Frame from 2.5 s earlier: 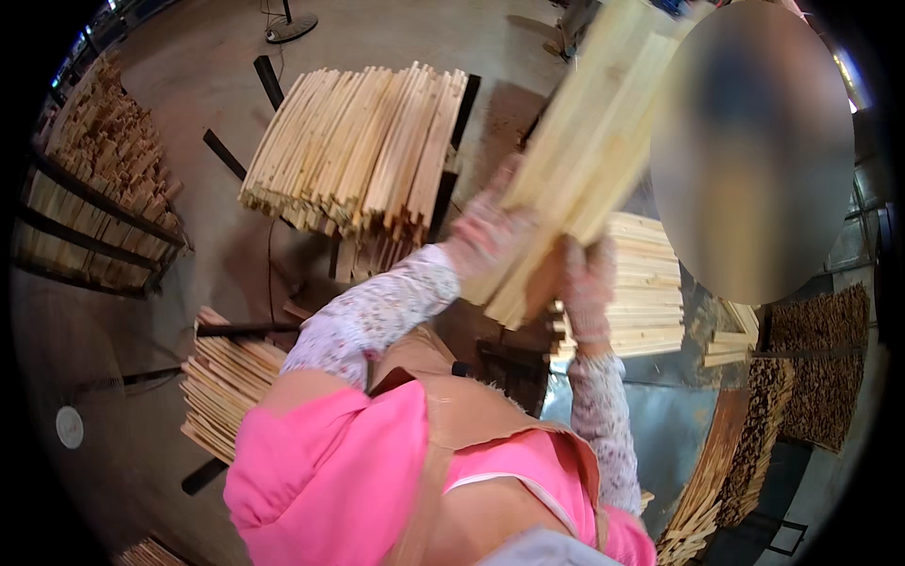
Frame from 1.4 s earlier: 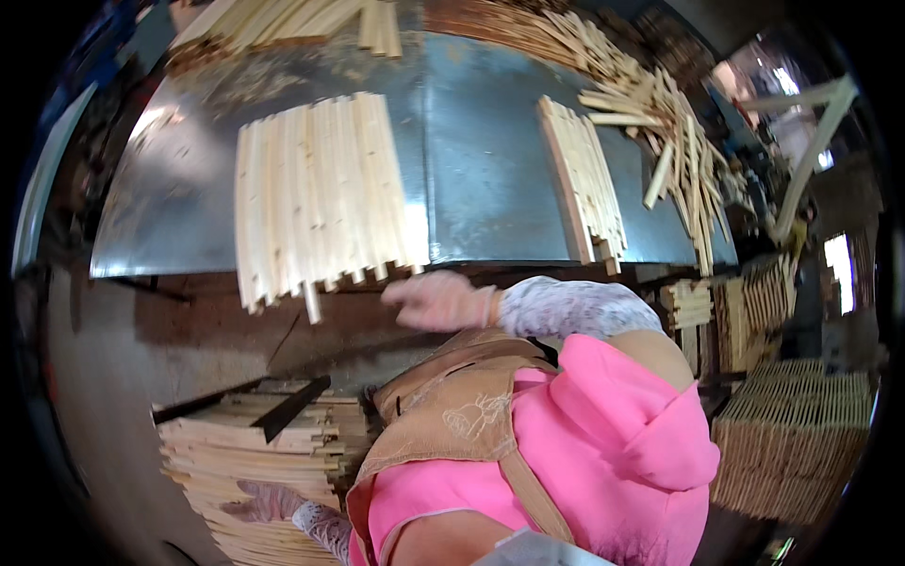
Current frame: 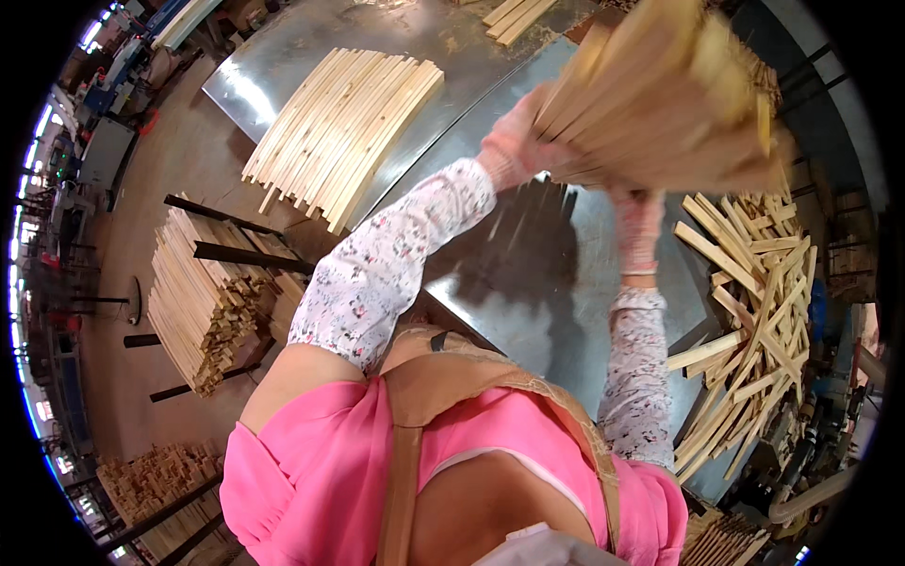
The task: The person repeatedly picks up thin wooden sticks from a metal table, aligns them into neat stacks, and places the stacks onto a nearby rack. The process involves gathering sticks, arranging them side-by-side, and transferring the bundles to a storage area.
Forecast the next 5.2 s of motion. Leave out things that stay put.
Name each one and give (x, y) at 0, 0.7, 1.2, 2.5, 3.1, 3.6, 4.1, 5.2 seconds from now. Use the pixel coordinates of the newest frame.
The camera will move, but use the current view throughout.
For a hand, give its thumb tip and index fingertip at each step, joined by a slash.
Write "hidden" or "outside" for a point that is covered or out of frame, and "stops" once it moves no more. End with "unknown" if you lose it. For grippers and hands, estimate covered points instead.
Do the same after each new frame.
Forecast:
bundle of thin wooden sticks: (651, 106) (495, 214) (459, 159) (361, 126) (373, 143) (374, 150) stops
thin wooden stick: hidden hidden hidden (283, 121) (283, 121) (290, 128) (297, 70) hidden
left hand: (583, 139)/(566, 91) (443, 234)/(447, 224) (434, 191)/(419, 160) (336, 161)/(334, 150) (327, 170)/(321, 146) (250, 195)/(245, 193) (240, 86)/(232, 72) (584, 273)/(609, 245)
right hand: (640, 175)/(646, 156) (528, 232)/(534, 227) (478, 169)/(501, 163) (379, 107)/(399, 106) (421, 127)/(443, 129) (359, 130)/(379, 108) (256, 15)/outside (620, 304)/(630, 303)

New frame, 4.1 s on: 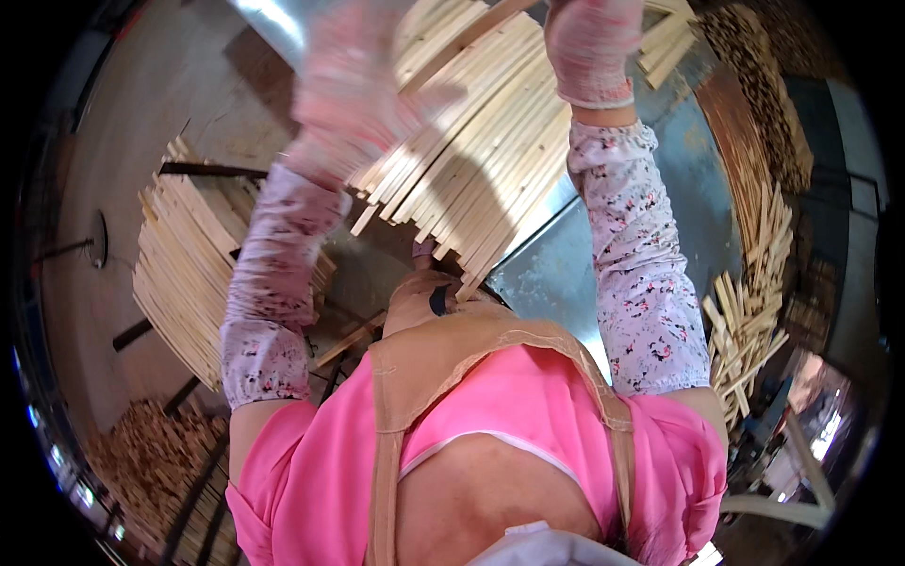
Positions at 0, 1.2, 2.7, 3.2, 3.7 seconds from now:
small bunch of wooden slats: hidden (667, 350) (630, 283) (620, 284) (637, 301)
left hand: (449, 80)/(416, 28) (645, 332)/(669, 319) (619, 309)/(612, 298) (608, 298)/(614, 303) (630, 304)/(628, 313)
right hand: outside (644, 339)/(650, 339) (681, 328)/(691, 312) (671, 269)/(666, 265) (678, 352)/(686, 341)

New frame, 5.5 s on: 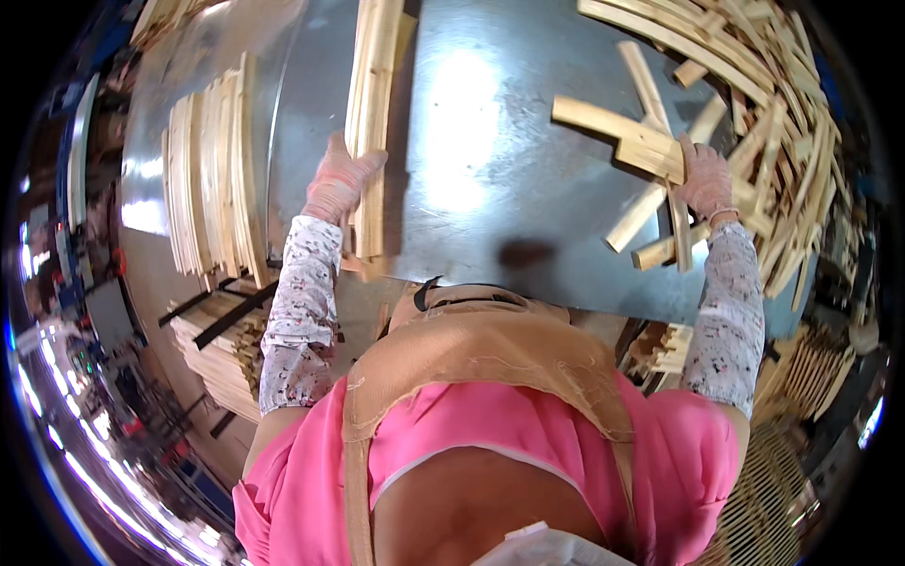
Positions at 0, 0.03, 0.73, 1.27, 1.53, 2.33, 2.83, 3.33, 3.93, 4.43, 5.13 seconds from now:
small bunch of wooden slats: (373, 113) (357, 113) (374, 145) (393, 147) (389, 152) (256, 201) (298, 169) (293, 175) (284, 184) (259, 201) hidden
pair of short wooden sticks: hidden hidden hidden hidden hidden (268, 126) (343, 152) (339, 156) (331, 157) (335, 158) (345, 170)
left hand: (388, 153)/(369, 146) (372, 162)/(346, 150) (369, 184)/(346, 157) (359, 168)/(352, 156) (351, 149)/(363, 144) (285, 211)/(276, 199) (295, 276)/(308, 276) (298, 271)/(309, 271) (294, 273)/(300, 259) (283, 281)/(298, 283) (367, 292)/(368, 267)
right hand: (680, 181)/(683, 131) (669, 174)/(672, 121) (401, 119)/(410, 116) (376, 118)/(410, 92) (378, 137)/(415, 109) (282, 167)/(289, 158) (328, 144)/(334, 142) (322, 149)/(327, 144) (315, 151)/(319, 148) (319, 144)/(321, 148) (343, 128)/(326, 132)

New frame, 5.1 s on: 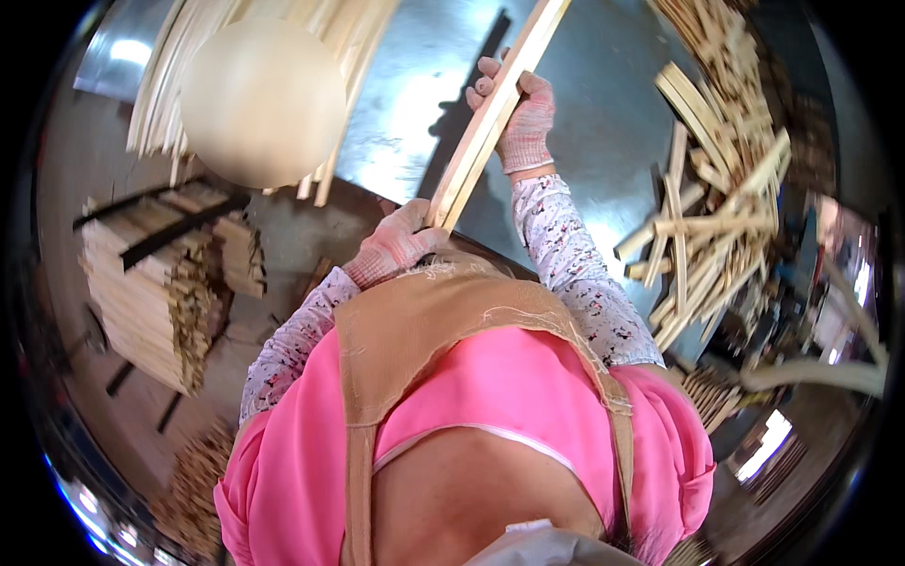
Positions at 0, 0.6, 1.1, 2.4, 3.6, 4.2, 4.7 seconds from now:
pair of short wooden sticks: (498, 106) (659, 344) (612, 366) hidden hidden hidden hidden
small bunch of wooden sticks: hidden hidden hidden (611, 147) (419, 53) (389, 59) (400, 65)
curved wooden slat: hidden hidden hidden hidden (640, 210) (505, 98) (450, 68)
left hand: (446, 234)/(441, 208) (640, 327)/(648, 301) (627, 337)/(631, 320) (626, 180)/(613, 168) (411, 125)/(380, 89) (398, 117)/(345, 78) (317, 149)/(319, 118)
right hand: (528, 73)/(495, 62) (655, 359)/(676, 349) (610, 359)/(597, 364) (655, 231)/(661, 221) (618, 245)/(637, 233) (506, 152)/(501, 140) (427, 110)/(431, 102)

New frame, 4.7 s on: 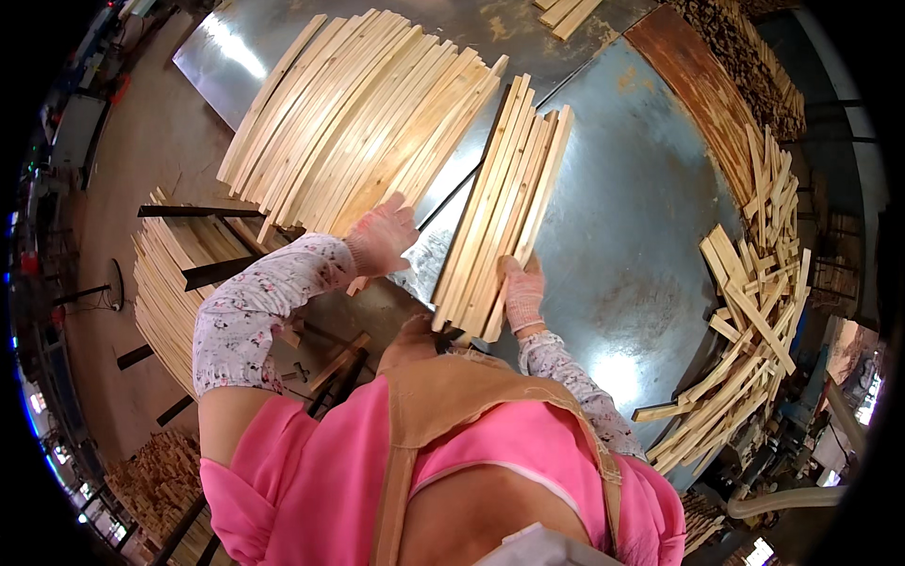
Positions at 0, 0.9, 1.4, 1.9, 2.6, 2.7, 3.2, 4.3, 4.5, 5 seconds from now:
small bunch of wooden sticks: (492, 205) (437, 194) (437, 194) (437, 194) hidden hidden hidden hidden hidden hidden
curved wooden slat: (533, 219) (459, 209) (477, 203) (484, 177) hidden hidden hidden hidden hidden hidden
few long wooden slats: hidden hidden hidden hidden (741, 308) (741, 308) (725, 308) (446, 168) (392, 152) (413, 165)
pale wooden slat: hidden hidden hidden hidden hidden hidden hidden (642, 192) (567, 218) (448, 205)
left hand: (405, 266)/(412, 235) (375, 201)/(350, 173) (375, 192)/(348, 168) (448, 199)/(443, 164) (561, 188)/(562, 147) (629, 215)/(642, 181) (715, 290)/(709, 268) (396, 233)/(384, 213) (354, 199)/(337, 178) (384, 223)/(368, 175)
right hand: (506, 257)/(510, 246) (571, 250)/(580, 234) (464, 229)/(465, 232) (575, 213)/(575, 189) (717, 343)/(723, 356) (726, 358)/(736, 372) (729, 352)/(736, 353) (641, 264)/(659, 246) (548, 272)/(551, 268) (551, 295)/(560, 278)

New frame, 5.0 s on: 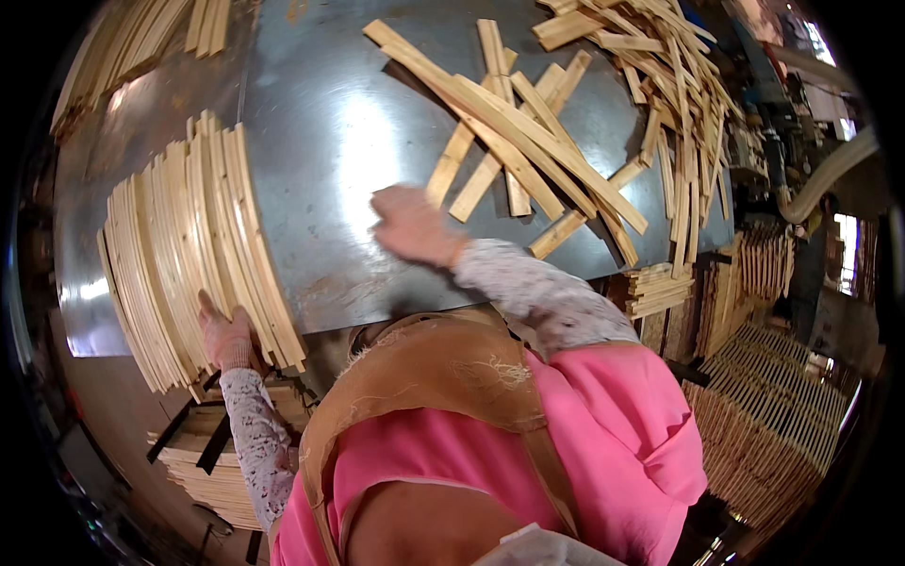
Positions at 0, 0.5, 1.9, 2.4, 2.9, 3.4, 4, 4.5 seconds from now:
few flat wooden slats: (488, 120) (468, 132) (373, 204) (248, 232) (220, 257) (212, 269) stops
long wooden slat: (474, 125) (474, 125) (474, 125) (437, 118) (273, 241) (273, 241) (273, 241) hidden
pair of wooden slats: (577, 163) (577, 163) (577, 163) (577, 163) (577, 163) (533, 129) (414, 174) (296, 250)
flat wooden slat: (464, 134) (464, 134) (464, 134) (464, 134) (464, 134) (464, 134) (327, 207) (311, 208)
left hand: (235, 309)/(198, 294) (442, 157)/(448, 115) (353, 226)/(381, 221) (260, 295)/(225, 283) (244, 315)/(196, 304) (432, 205)/(420, 178) (357, 281)/(341, 272) (360, 282)/(348, 268)
right hand: (382, 227)/(383, 203) (557, 201)/(559, 172) (395, 206)/(387, 193) (465, 162)/(464, 129) (362, 232)/(353, 211) (522, 151)/(549, 127) (411, 186)/(404, 160) (340, 233)/(335, 244)

